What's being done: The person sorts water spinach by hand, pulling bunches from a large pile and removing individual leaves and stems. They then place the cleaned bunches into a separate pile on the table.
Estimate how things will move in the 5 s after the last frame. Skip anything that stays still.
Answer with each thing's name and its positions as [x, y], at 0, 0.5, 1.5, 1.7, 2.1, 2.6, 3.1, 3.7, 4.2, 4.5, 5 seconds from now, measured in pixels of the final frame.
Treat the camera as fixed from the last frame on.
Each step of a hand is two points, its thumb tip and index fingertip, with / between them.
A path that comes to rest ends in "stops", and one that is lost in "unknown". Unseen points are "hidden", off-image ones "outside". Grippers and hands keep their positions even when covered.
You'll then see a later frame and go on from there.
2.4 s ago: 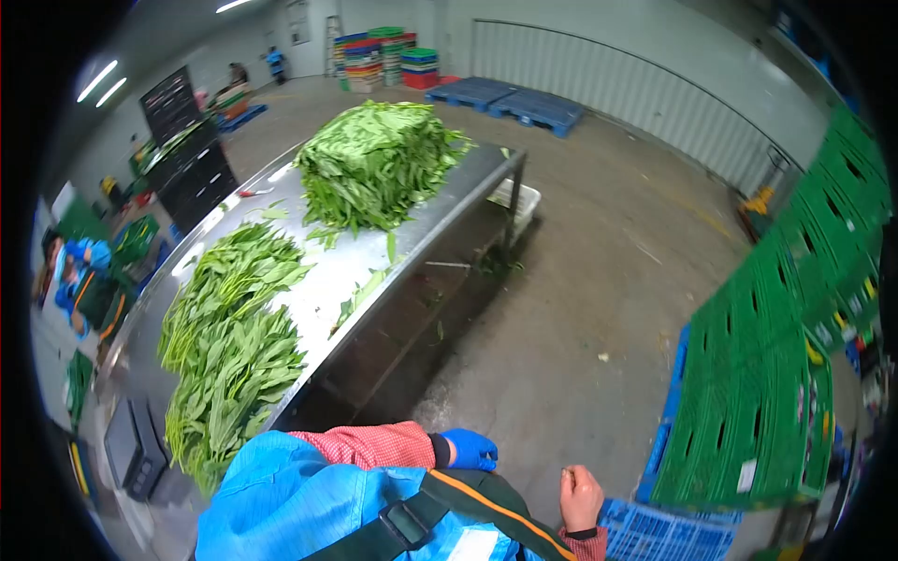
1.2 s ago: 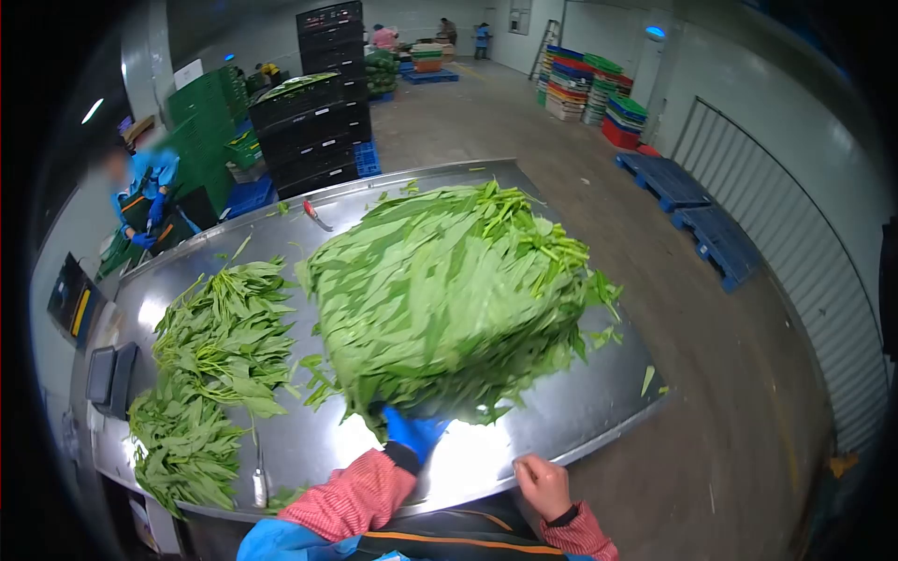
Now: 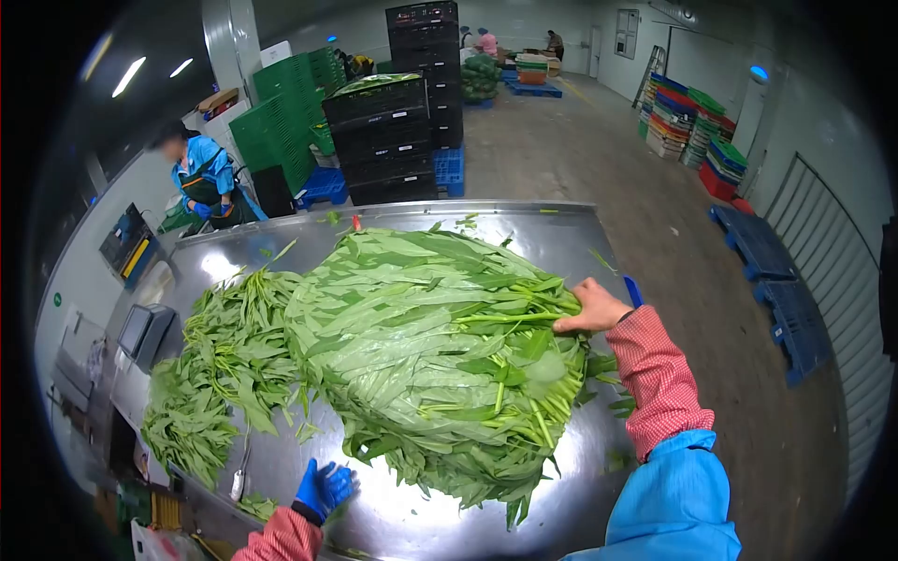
bunch of water spinach: [512, 311] [491, 315] [558, 315] [552, 287] [172, 404] [138, 500] [184, 504] [252, 517] [282, 533] [277, 535] [246, 492]
small knife with silver handle: [241, 467] [241, 467] [241, 467] [241, 467] [241, 467] [241, 467] [264, 473] [341, 500] [298, 513] hidden hidden
left hand: [308, 459]/[336, 463] [375, 506]/[398, 509] [384, 528]/[407, 530] [366, 520]/[373, 506] [240, 491]/[245, 485] [152, 487]/[143, 466] [190, 495]/[184, 473] [263, 499]/[274, 489] [302, 517]/[308, 511] [297, 509]/[301, 494] [231, 452]/[244, 424]
right hand: [559, 330]/[575, 289] [560, 333]/[572, 309] [609, 363]/[599, 370] [600, 407]/[588, 409] [255, 509]/[249, 473] [220, 469]/[230, 464] [261, 482]/[262, 469] [354, 518]/[354, 500] [311, 523]/[308, 516] [394, 517]/[397, 514] [349, 524]/[364, 481]

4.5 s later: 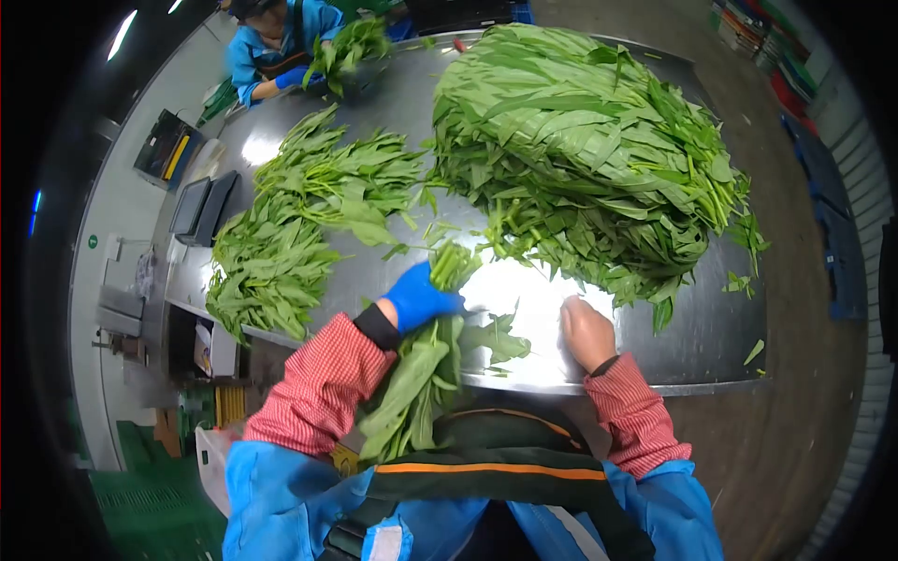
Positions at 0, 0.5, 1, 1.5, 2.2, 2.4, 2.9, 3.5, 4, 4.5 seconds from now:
bunch of water spinach: [425, 351] [410, 277] [467, 277] [441, 245] [385, 272] [394, 276] [395, 295] [403, 296] [403, 287] [414, 283]
left hand: [462, 302]/[461, 285] [404, 211]/[416, 180] [454, 274]/[423, 233] [410, 301]/[375, 245] [380, 318]/[349, 266] [379, 328]/[351, 272] [364, 326]/[350, 280] [373, 329]/[357, 280] [374, 319]/[358, 273] [393, 320]/[375, 276]
right hand: [562, 308]/[565, 304] [533, 309]/[553, 250] [469, 281]/[460, 257] [465, 292]/[464, 282] [536, 234]/[523, 234] [519, 219]/[518, 203] [602, 199]/[593, 204] [522, 258]/[518, 238] [517, 273]/[531, 236] [505, 292]/[521, 250]

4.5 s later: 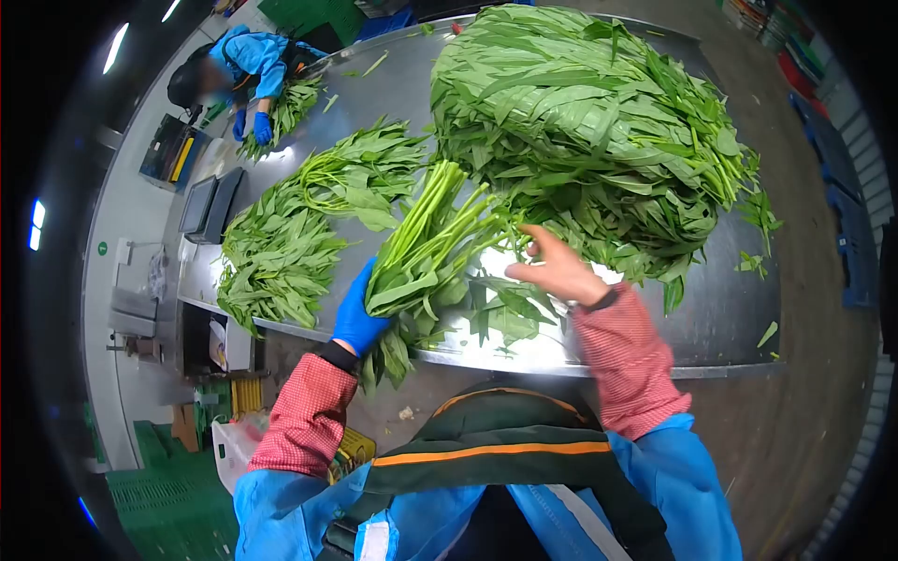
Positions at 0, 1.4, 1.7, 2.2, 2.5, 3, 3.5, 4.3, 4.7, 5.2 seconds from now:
bunch of water spinach: [417, 266] [396, 295] [380, 290] [386, 282] [384, 288] [378, 299] [389, 303] [399, 296] [395, 298] [384, 299]
left hand: [397, 304]/[378, 261] [374, 355]/[392, 307] [358, 342]/[374, 313] [363, 339]/[383, 306] [347, 337]/[377, 313] [330, 344]/[361, 321] [356, 332]/[379, 316] [371, 342]/[381, 307] [359, 343]/[378, 312] [341, 329]/[361, 316]
right hand: [507, 271]/[524, 229] [474, 236]/[480, 228] [596, 208]/[586, 216] [533, 211]/[523, 211] [541, 192]/[525, 191] [574, 183]/[565, 184] [519, 233]/[514, 228] [555, 200]/[547, 209] [541, 199]/[532, 196] [473, 256]/[462, 232]

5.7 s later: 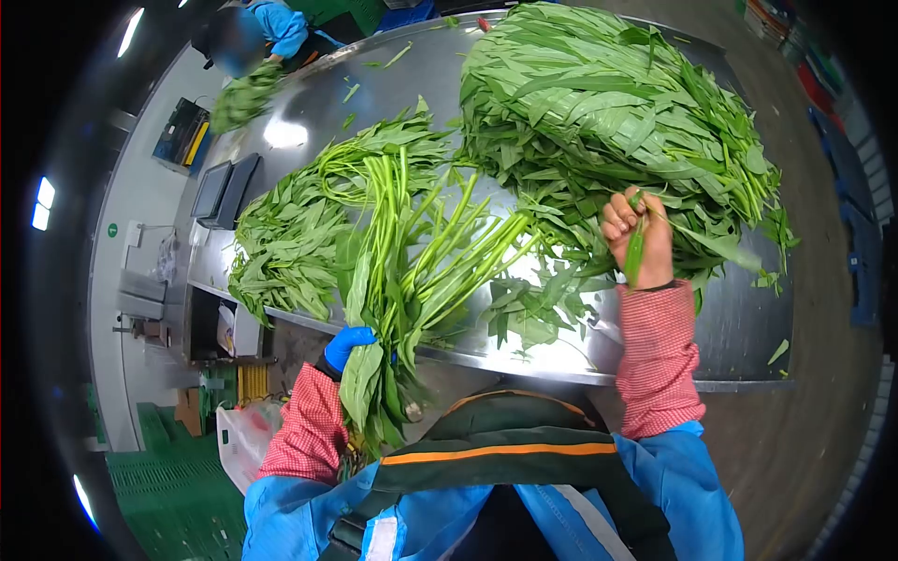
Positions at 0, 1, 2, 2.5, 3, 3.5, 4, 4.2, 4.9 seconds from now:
bunch of water spinach: [397, 302] [428, 256] [427, 264] [430, 274] [447, 284] [413, 248] [408, 270] [424, 280] [407, 285]
left hand: [370, 338]/[394, 319] [400, 295]/[390, 247] [370, 295]/[396, 261] [371, 299]/[396, 261] [396, 287]/[428, 265] [394, 288]/[376, 245] [400, 318]/[403, 288] [409, 335]/[412, 301] [394, 333]/[404, 310]
right hand: [643, 189]/[642, 210] [492, 238]/[497, 241] [625, 180]/[614, 191] [632, 190]/[639, 225] [497, 283]/[493, 276] [598, 203]/[579, 210] [549, 235]/[549, 235] [517, 223]/[521, 223] [584, 271]/[586, 239]

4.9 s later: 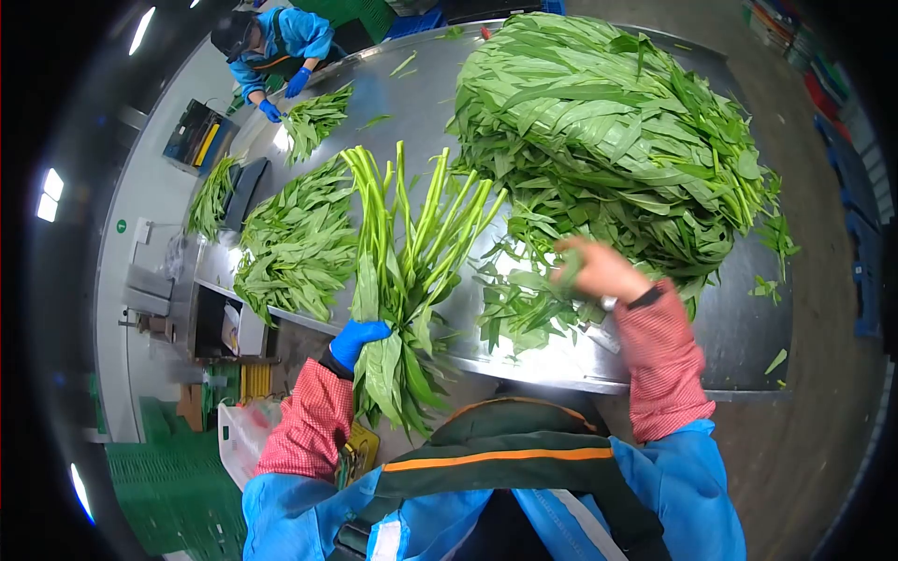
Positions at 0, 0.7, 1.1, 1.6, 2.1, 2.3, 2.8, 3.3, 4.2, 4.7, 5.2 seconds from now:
bunch of water spinach: [400, 288] [478, 304] [443, 278] [341, 202] [368, 247] [392, 252] [399, 261] [396, 258] [398, 265] [408, 278] [414, 285]
left hand: [386, 333]/[396, 312] [458, 350]/[450, 303] [401, 331]/[421, 288] [359, 284]/[342, 238] [351, 298]/[388, 303] [379, 325]/[407, 318] [387, 332]/[408, 326] [397, 340]/[406, 325] [384, 337]/[400, 329] [401, 349]/[420, 345] [402, 347]/[419, 344]
right hand: [568, 276]/[572, 245] [557, 219]/[510, 187] [516, 209]/[477, 176] [346, 126]/[350, 112] [362, 333]/[348, 308] [398, 329]/[415, 324] [413, 325]/[413, 330] [395, 322]/[399, 324] [416, 327]/[419, 326] [432, 336]/[430, 351] [461, 342]/[460, 343]

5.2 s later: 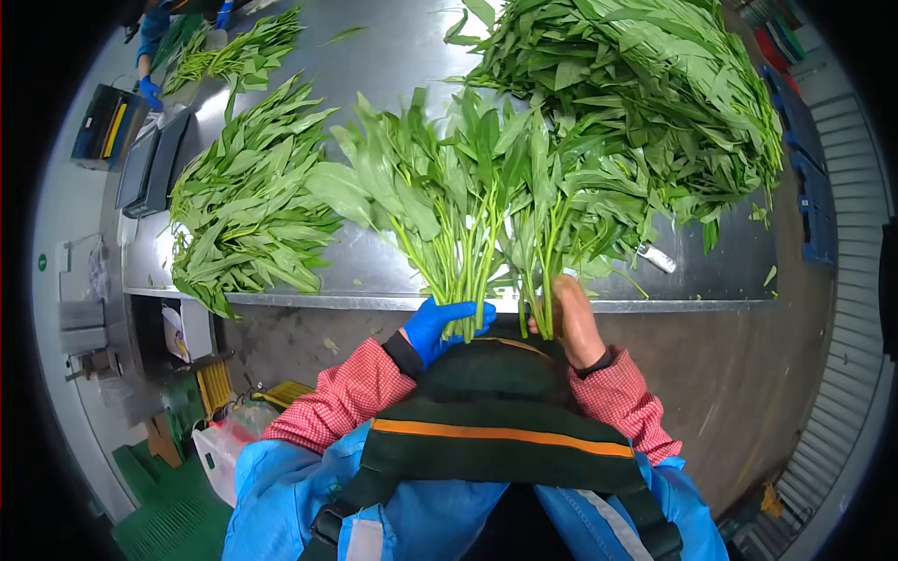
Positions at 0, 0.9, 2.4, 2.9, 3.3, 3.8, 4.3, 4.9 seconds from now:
bunch of water spinach: [470, 217] [463, 201] [461, 194] [439, 190] [448, 230] [357, 170] [268, 99] [244, 41]
left hand: [473, 302]/[483, 293] [484, 307]/[494, 287] [493, 300]/[496, 284] [450, 310]/[442, 277] [307, 281]/[316, 237] [236, 226]/[235, 179] [207, 116]/[219, 88] [180, 87]/[186, 65]
right hand: [555, 280]/[545, 282] [486, 283]/[501, 287] [491, 289]/[505, 292] [508, 239]/[497, 255] [510, 173]/[485, 181] [482, 92]/[457, 96] [255, 123]/[245, 69] [327, 175]/[330, 147]

